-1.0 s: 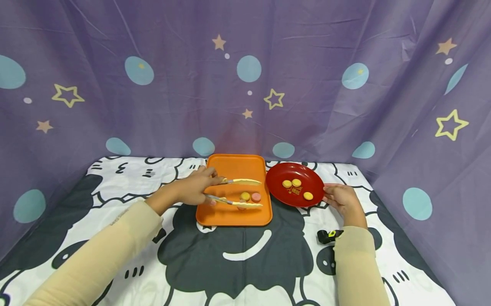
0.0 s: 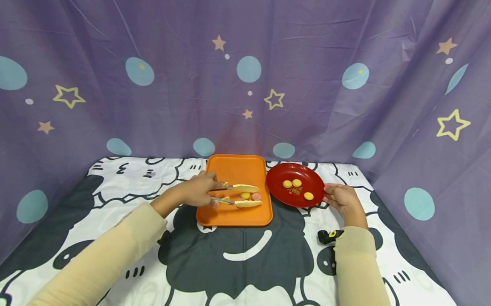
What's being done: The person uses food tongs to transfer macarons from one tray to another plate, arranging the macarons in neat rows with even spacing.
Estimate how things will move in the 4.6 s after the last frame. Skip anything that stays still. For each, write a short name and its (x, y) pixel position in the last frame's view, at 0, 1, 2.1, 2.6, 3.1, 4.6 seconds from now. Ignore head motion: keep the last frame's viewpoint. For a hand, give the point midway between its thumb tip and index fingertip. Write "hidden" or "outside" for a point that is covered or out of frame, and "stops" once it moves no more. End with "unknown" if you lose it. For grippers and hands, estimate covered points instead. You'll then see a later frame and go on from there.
yellow-tipped metal tongs: (227, 193) (226, 192) (226, 192) (227, 192) (228, 189) (248, 180)
pink macaron: (256, 196) (256, 195) (256, 195) (257, 195) (258, 190) (277, 179)
left hand: (217, 196) (217, 194) (217, 196) (217, 195) (217, 190) (240, 182)

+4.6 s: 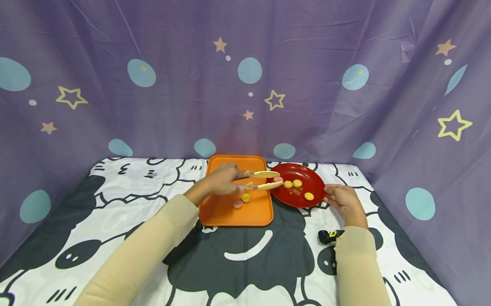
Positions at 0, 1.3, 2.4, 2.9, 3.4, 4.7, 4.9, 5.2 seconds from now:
yellow-tipped metal tongs: (249, 180) (259, 180) (259, 177) (251, 175) (232, 178) (211, 206) stops
left hand: (240, 182) (248, 186) (251, 181) (243, 179) (225, 181) (202, 207) stops

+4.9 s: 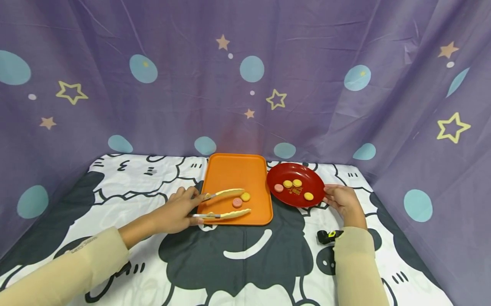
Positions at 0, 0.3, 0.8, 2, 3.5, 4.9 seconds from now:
yellow-tipped metal tongs: (210, 207) (210, 207) (208, 208) (203, 210) (200, 210) (207, 203)
left hand: (200, 208) (200, 209) (197, 209) (193, 211) (190, 211) (196, 204)

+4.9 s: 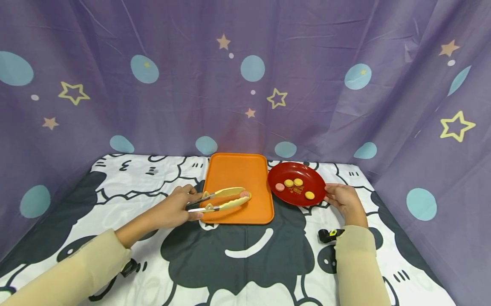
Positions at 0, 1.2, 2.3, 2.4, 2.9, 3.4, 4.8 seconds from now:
yellow-tipped metal tongs: (209, 202) (251, 192) (267, 189) (268, 190) (273, 191) (275, 189) (228, 186)
pink macaron: (245, 195) (287, 184) (297, 186) (299, 188) (302, 193) (301, 196) (301, 197)
left hand: (198, 203) (242, 193) (259, 191) (260, 192) (264, 194) (262, 194) (217, 187)

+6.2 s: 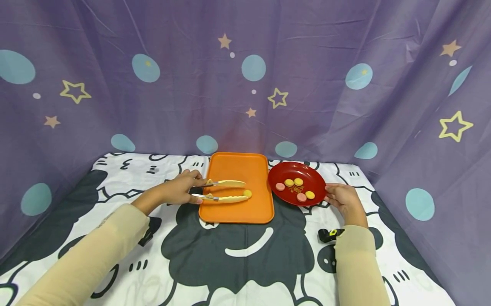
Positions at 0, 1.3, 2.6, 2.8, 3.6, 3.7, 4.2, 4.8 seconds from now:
yellow-tipped metal tongs: (211, 190) (213, 191) (214, 191) (217, 188) (231, 184) (234, 183) (246, 185) (258, 186)
yellow macaron: (247, 194) (247, 193) (249, 192) (250, 190) (265, 185) (268, 185) (279, 188) (290, 193)
left hand: (201, 191) (204, 192) (206, 191) (207, 189) (222, 184) (225, 184) (237, 185) (250, 187)

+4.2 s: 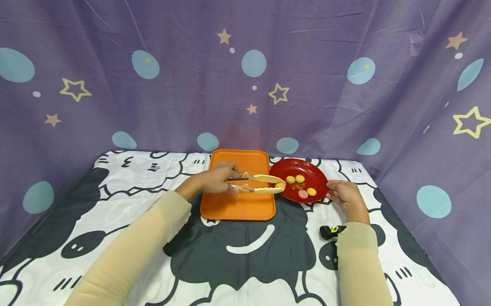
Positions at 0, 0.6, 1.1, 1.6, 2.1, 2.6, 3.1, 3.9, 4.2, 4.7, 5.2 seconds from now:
yellow-tipped metal tongs: (246, 183) (259, 184) (262, 185) (261, 182) (251, 177) (232, 170) (207, 166) (183, 165) (184, 168) (185, 172) (183, 173)
yellow macaron: (280, 185) (292, 190) (294, 195) stops
left hand: (237, 183) (251, 184) (253, 185) (251, 182) (241, 177) (224, 172) (199, 167) (175, 170) (174, 174) stops

